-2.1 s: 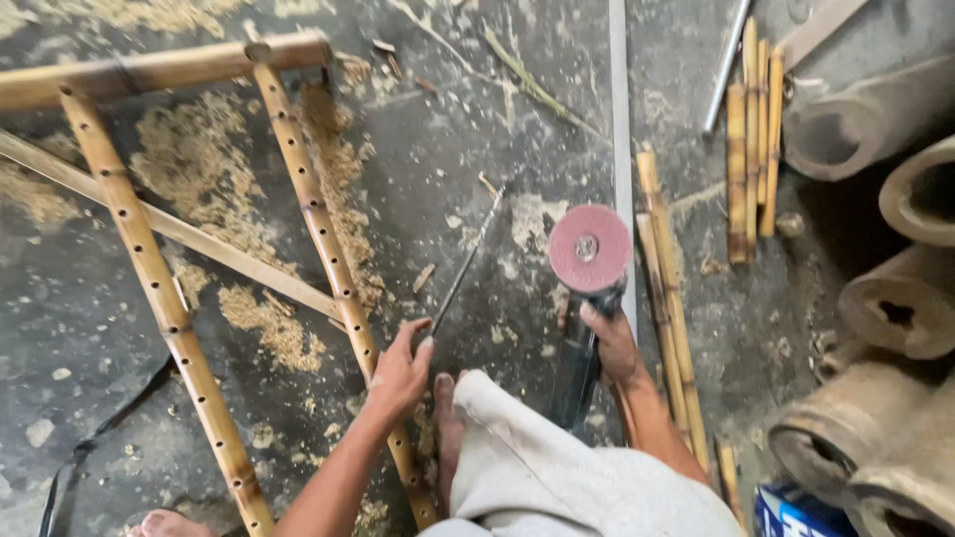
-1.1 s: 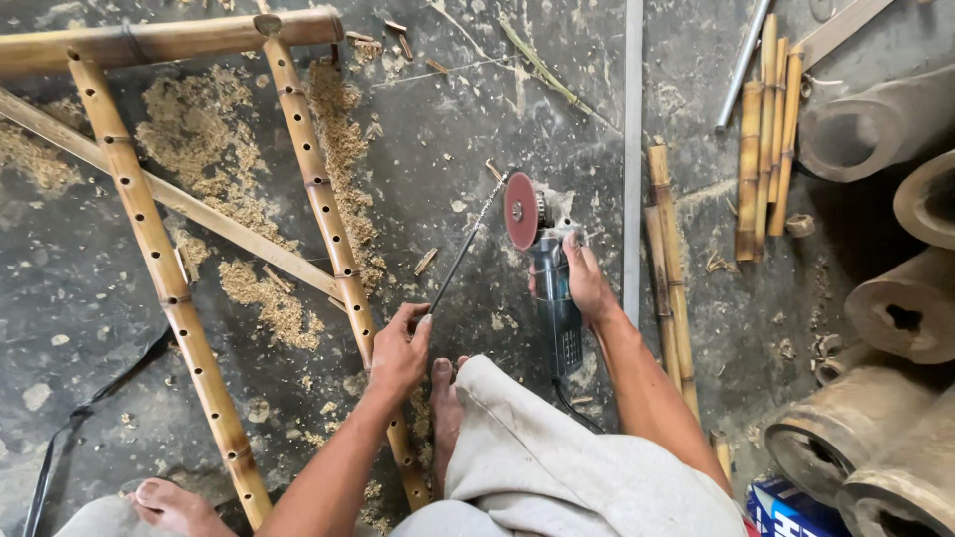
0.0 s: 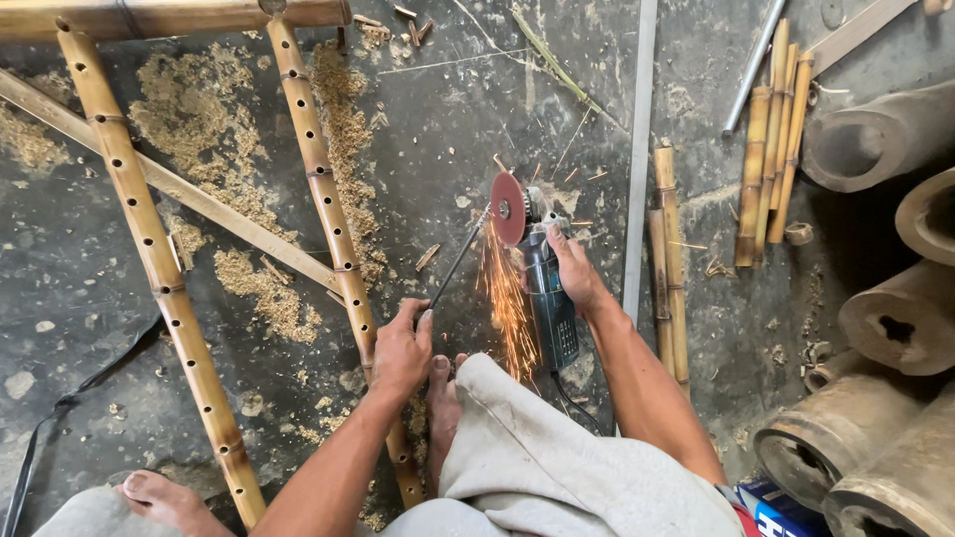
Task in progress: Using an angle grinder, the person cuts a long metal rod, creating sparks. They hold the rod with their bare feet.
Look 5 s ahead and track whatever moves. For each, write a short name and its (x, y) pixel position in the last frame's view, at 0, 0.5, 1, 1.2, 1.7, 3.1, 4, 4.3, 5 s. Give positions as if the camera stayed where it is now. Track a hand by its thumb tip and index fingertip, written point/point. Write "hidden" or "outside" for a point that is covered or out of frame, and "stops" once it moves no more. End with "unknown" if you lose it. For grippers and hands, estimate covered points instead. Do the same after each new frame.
right hand: (522, 222)/(516, 263) (553, 221)/(522, 259) (543, 226)/(540, 256) (545, 226)/(527, 257) (538, 235)/(512, 274) (527, 232)/(525, 252) (540, 234)/(526, 243) (538, 238)/(530, 247) (540, 226)/(504, 266)

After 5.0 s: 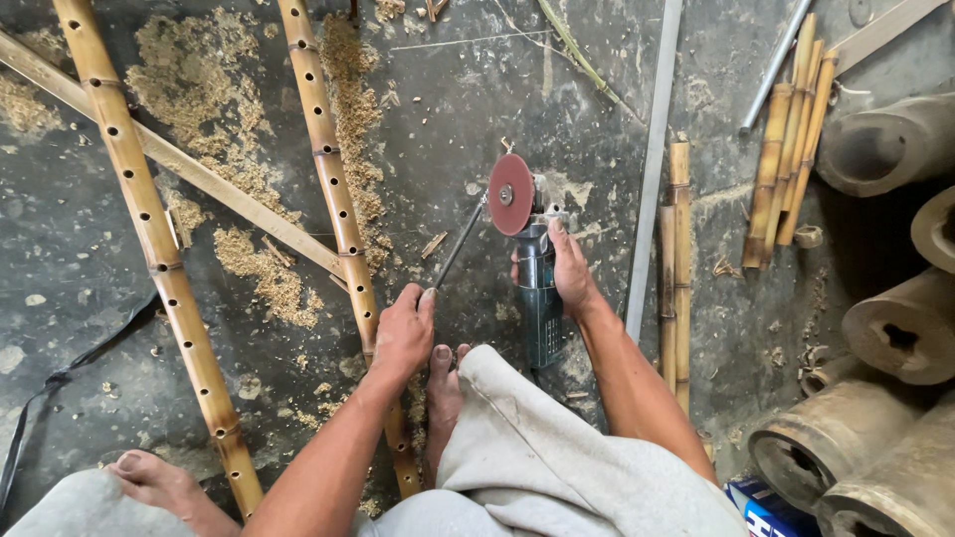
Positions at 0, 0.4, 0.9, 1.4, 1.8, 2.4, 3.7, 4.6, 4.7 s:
angle grinder with red disc: (534, 270) (534, 268) (537, 269) (532, 270) (529, 268) (636, 257) (453, 122) (326, 140) (324, 129)
long thin dark metal rod: (451, 260) (448, 263) (453, 255) (447, 262) (436, 261) hidden outside stops
left hand: (431, 300)/(432, 316) (433, 300)/(433, 316) (441, 301)/(432, 309) (432, 299)/(432, 315) (434, 300)/(428, 309) (464, 316)/(464, 327) (49, 306)/outside (394, 294)/(359, 261) (394, 289)/(356, 253)
right hand: (555, 222)/(515, 261) (536, 217)/(532, 237) (562, 226)/(519, 249) (534, 229)/(517, 260) (521, 231)/(523, 242) (603, 237)/(563, 244) (438, 49)/(436, 91) (313, 108)/(327, 133) (288, 161)/(333, 154)

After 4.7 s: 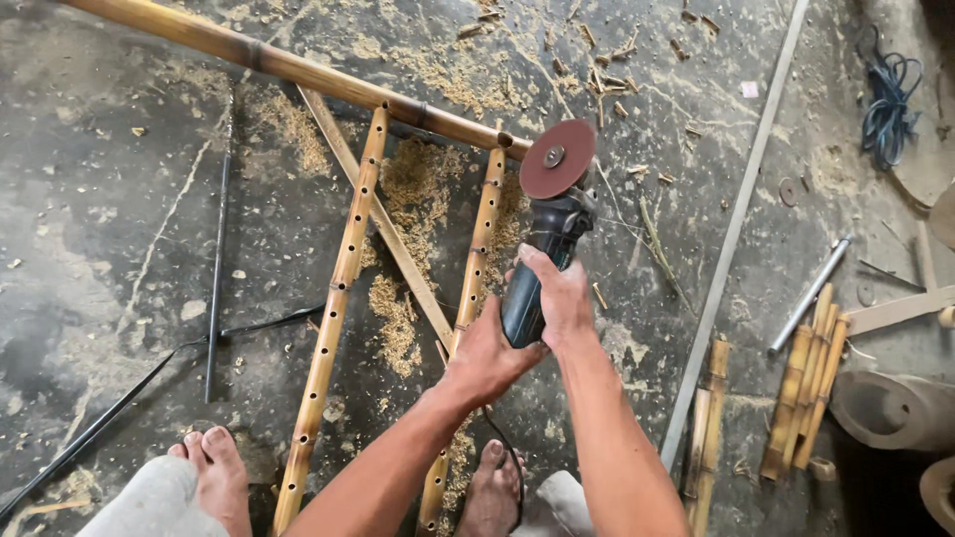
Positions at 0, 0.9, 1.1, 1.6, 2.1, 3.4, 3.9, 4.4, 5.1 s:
angle grinder with red disc: (545, 246) (540, 199) (539, 197) (536, 199) (538, 198) (534, 201) (534, 204) (534, 210) (518, 231)
left hand: (553, 362)/(520, 330) (373, 314)/(302, 267) stops
right hand: (517, 256)/(532, 261) (523, 211)/(540, 212) (522, 209)/(539, 210) (528, 211)/(544, 214) (523, 208)/(538, 210) (519, 214)/(535, 217) (530, 220)/(546, 223) (528, 224)/(545, 226) (499, 239)/(517, 239)

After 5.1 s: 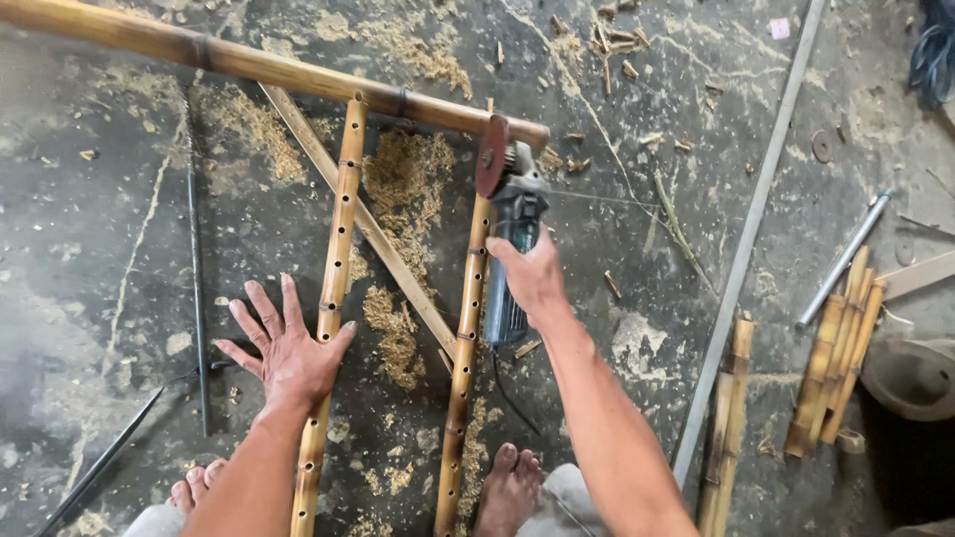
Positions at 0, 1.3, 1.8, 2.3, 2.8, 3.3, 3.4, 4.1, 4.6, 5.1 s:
angle grinder with red disc: (512, 236) (536, 201) (536, 202) (535, 207) (532, 207) (531, 211) stops
right hand: (491, 247)/(511, 242) (520, 220)/(544, 218) (519, 223)/(544, 222) (515, 228)/(540, 227) (514, 232)/(539, 229) (516, 234)/(539, 230) stops

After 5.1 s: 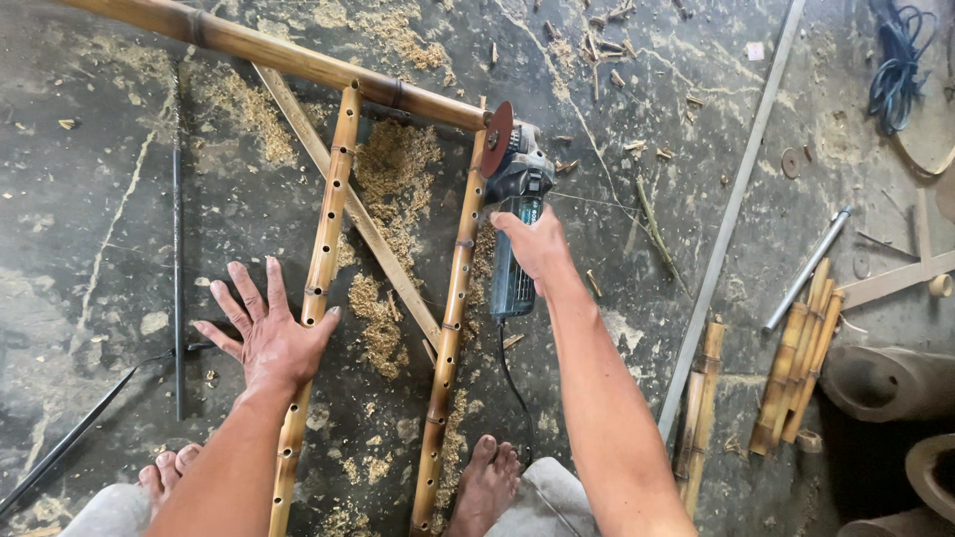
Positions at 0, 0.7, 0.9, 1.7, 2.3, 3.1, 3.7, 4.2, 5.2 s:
angle grinder with red disc: (519, 210) (546, 198) (562, 181) (525, 202) (523, 200) (520, 199) (552, 195) (533, 199) (527, 200)
right hand: (504, 234)/(526, 230) (541, 214)/(554, 215) (554, 201)/(566, 203) (513, 218)/(531, 221) (508, 220)/(532, 220) (499, 220)/(541, 209) (531, 209)/(549, 208) (524, 215)/(539, 217) (530, 218)/(542, 217)

